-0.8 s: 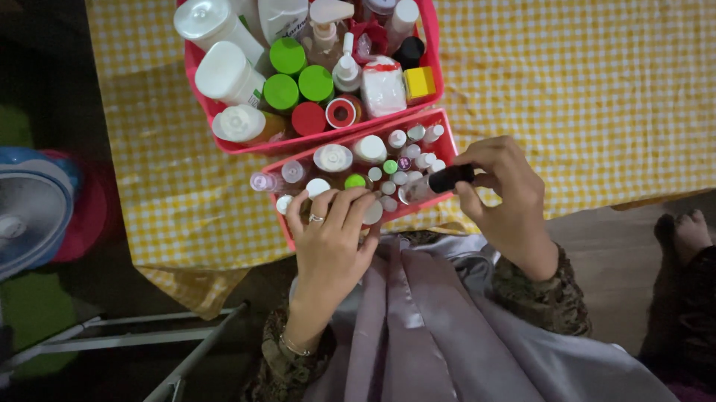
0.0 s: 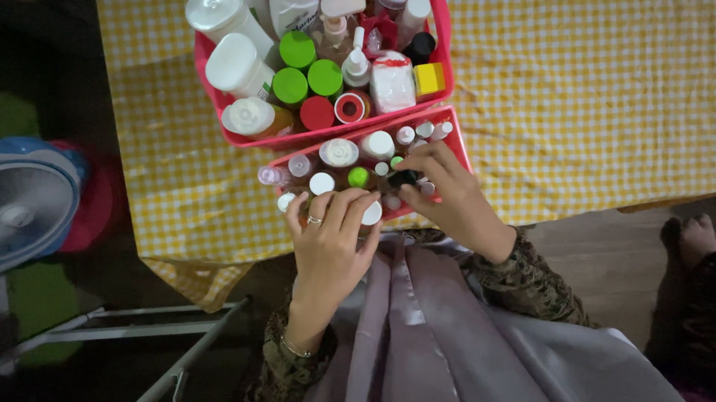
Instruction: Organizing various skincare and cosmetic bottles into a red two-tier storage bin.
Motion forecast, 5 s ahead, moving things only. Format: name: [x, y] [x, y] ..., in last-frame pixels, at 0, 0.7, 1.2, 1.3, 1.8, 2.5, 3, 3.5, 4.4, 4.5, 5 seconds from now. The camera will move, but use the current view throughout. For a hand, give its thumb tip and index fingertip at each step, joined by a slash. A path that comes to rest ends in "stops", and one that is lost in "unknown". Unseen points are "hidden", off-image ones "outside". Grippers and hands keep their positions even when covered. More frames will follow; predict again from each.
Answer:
clear bottle with black cap: [401, 181] [382, 185] [382, 185] [382, 185] [382, 185] [382, 185] [386, 195] hidden hidden hidden hidden
slim clear bottle with silver cap: [381, 170] [381, 170] [381, 170] [381, 170] [381, 170] [381, 170] [381, 170] [372, 174] [395, 174] [398, 174] [414, 174]
left hand: [376, 214]/[376, 193] [377, 216]/[387, 190] [375, 221]/[382, 192] [375, 221]/[381, 193] [377, 223]/[382, 194] [375, 223]/[385, 185] [373, 227]/[378, 183] [376, 228]/[376, 186] [384, 232]/[378, 198] [383, 231]/[376, 199] [392, 222]/[372, 189]
right hand: [402, 181]/[396, 161] [398, 206]/[407, 200] [396, 211]/[404, 191] [398, 210]/[405, 192] [407, 200]/[403, 195] [405, 205]/[399, 193] [394, 209]/[386, 182] [385, 184]/[384, 170] [394, 174]/[379, 175] [395, 176]/[380, 178] [429, 184]/[423, 157]

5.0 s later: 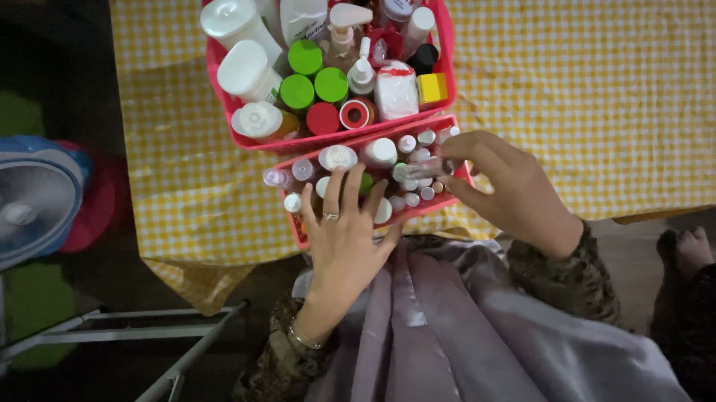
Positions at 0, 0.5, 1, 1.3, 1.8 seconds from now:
slim clear bottle with silver cap: [425, 169] [412, 187] [399, 187] hidden hidden
left hand: [401, 218]/[383, 186] [397, 223]/[381, 179] [396, 223]/[381, 181] [392, 223]/[377, 185] [384, 225]/[373, 196]
right hand: [440, 180]/[434, 153] [423, 198]/[414, 176] [402, 195]/[399, 177] [407, 190]/[380, 167] [396, 183]/[397, 165]

